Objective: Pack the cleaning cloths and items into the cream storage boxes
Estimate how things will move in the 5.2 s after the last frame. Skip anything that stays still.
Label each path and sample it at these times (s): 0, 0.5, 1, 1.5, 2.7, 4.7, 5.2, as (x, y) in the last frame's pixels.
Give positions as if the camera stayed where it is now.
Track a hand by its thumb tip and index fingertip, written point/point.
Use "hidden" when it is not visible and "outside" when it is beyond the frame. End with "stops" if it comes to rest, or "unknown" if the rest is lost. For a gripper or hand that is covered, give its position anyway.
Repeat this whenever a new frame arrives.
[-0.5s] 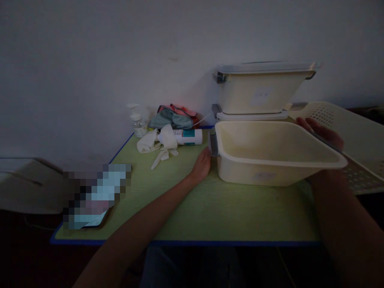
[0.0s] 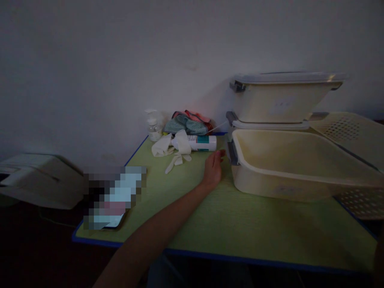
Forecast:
pink cleaning cloth with checkered trim: (193, 116) (193, 116) (193, 116) (193, 116) (190, 115) (198, 174) (202, 190)

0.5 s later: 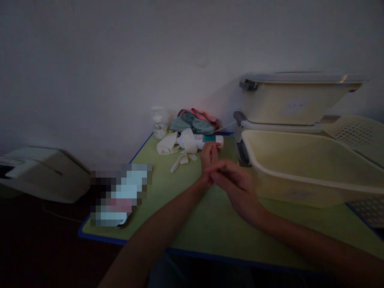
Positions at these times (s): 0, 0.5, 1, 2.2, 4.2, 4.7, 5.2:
pink cleaning cloth with checkered trim: (199, 114) (199, 114) (199, 114) (197, 114) (206, 175) (210, 191) (205, 195)
right hand: (214, 169)/(210, 171) (203, 165)/(203, 164) (205, 165)/(206, 164) (203, 168)/(203, 167) unknown

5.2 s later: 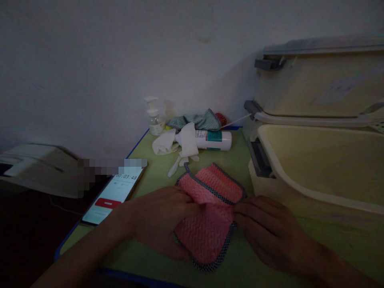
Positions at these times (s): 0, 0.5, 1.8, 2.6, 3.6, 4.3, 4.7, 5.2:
pink cleaning cloth with checkered trim: (209, 214) (207, 215) (204, 225) (185, 164) (209, 192) (207, 212) (206, 214) (199, 207)
left hand: (191, 249)/(198, 217) (196, 213)/(203, 178) (203, 186)/(194, 184) (170, 152)/(166, 153) (214, 236)/(211, 213) (192, 180)/(198, 172) (196, 186)/(198, 169) (173, 158)/(171, 143)
right hand: (242, 219)/(232, 223) (225, 219)/(223, 199) (230, 272)/(234, 270) (224, 252)/(230, 258) (225, 244)/(225, 248) (234, 220)/(229, 228) (221, 223)/(212, 214) (221, 221)/(212, 200)

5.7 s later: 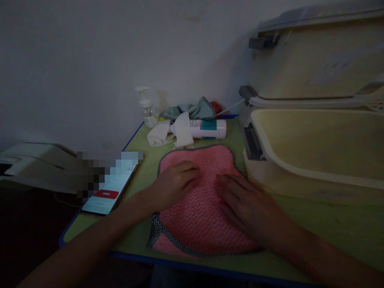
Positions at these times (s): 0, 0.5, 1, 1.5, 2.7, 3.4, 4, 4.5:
pink cleaning cloth with checkered trim: (203, 200) (204, 203) (204, 203) (204, 203) (204, 213) (207, 220) (210, 210) (207, 207)
left hand: (196, 177)/(202, 176) (203, 198)/(209, 171) (195, 215)/(205, 168) unknown
right hand: (225, 199)/(216, 189) (217, 208)/(206, 183) (221, 226)/(207, 187) (235, 273)/(226, 260) (252, 271)/outside (242, 214)/(215, 209) (242, 201)/(219, 196) (243, 193)/(227, 188)

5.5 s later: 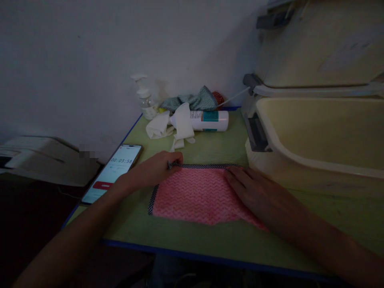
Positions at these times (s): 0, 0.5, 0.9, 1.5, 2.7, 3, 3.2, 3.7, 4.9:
pink cleaning cloth with checkered trim: (205, 194) (205, 196) (200, 202) (190, 191) (189, 174) (190, 173) (191, 173) (197, 172) (191, 172)
left hand: (180, 166)/(178, 170) (181, 170)/(172, 169) (177, 169)/(167, 164) (165, 145)/(160, 146) (153, 136)/(147, 135) (153, 135)/(147, 135) (153, 135)/(147, 135) (151, 143)/(147, 136) (153, 145)/(144, 135)
right hand: (246, 183)/(227, 175) (241, 183)/(223, 175) (241, 187)/(226, 181) (228, 184)/(235, 193) (242, 177)/(260, 185) (244, 183)/(255, 181) (245, 181)/(253, 183) (252, 181)/(262, 180) (244, 180)/(254, 179)

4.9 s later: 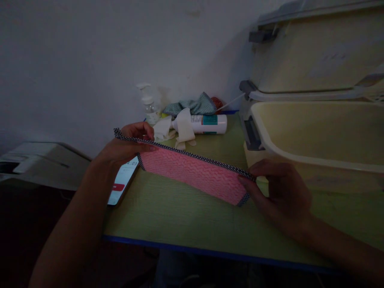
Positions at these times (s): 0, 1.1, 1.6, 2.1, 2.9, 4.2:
pink cleaning cloth with checkered trim: (193, 172) (191, 187) (193, 186) (199, 177) stops
left hand: (157, 148)/(149, 138) (162, 157)/(158, 152) (170, 151)/(168, 146) (183, 181)/(184, 179) (187, 187)/(191, 163) (199, 198)/(198, 161)
right hand: (242, 178)/(251, 176) (239, 173)/(231, 172) (237, 178)/(225, 178) (223, 181)/(219, 177) (220, 197)/(212, 175) (202, 198)/(197, 168)

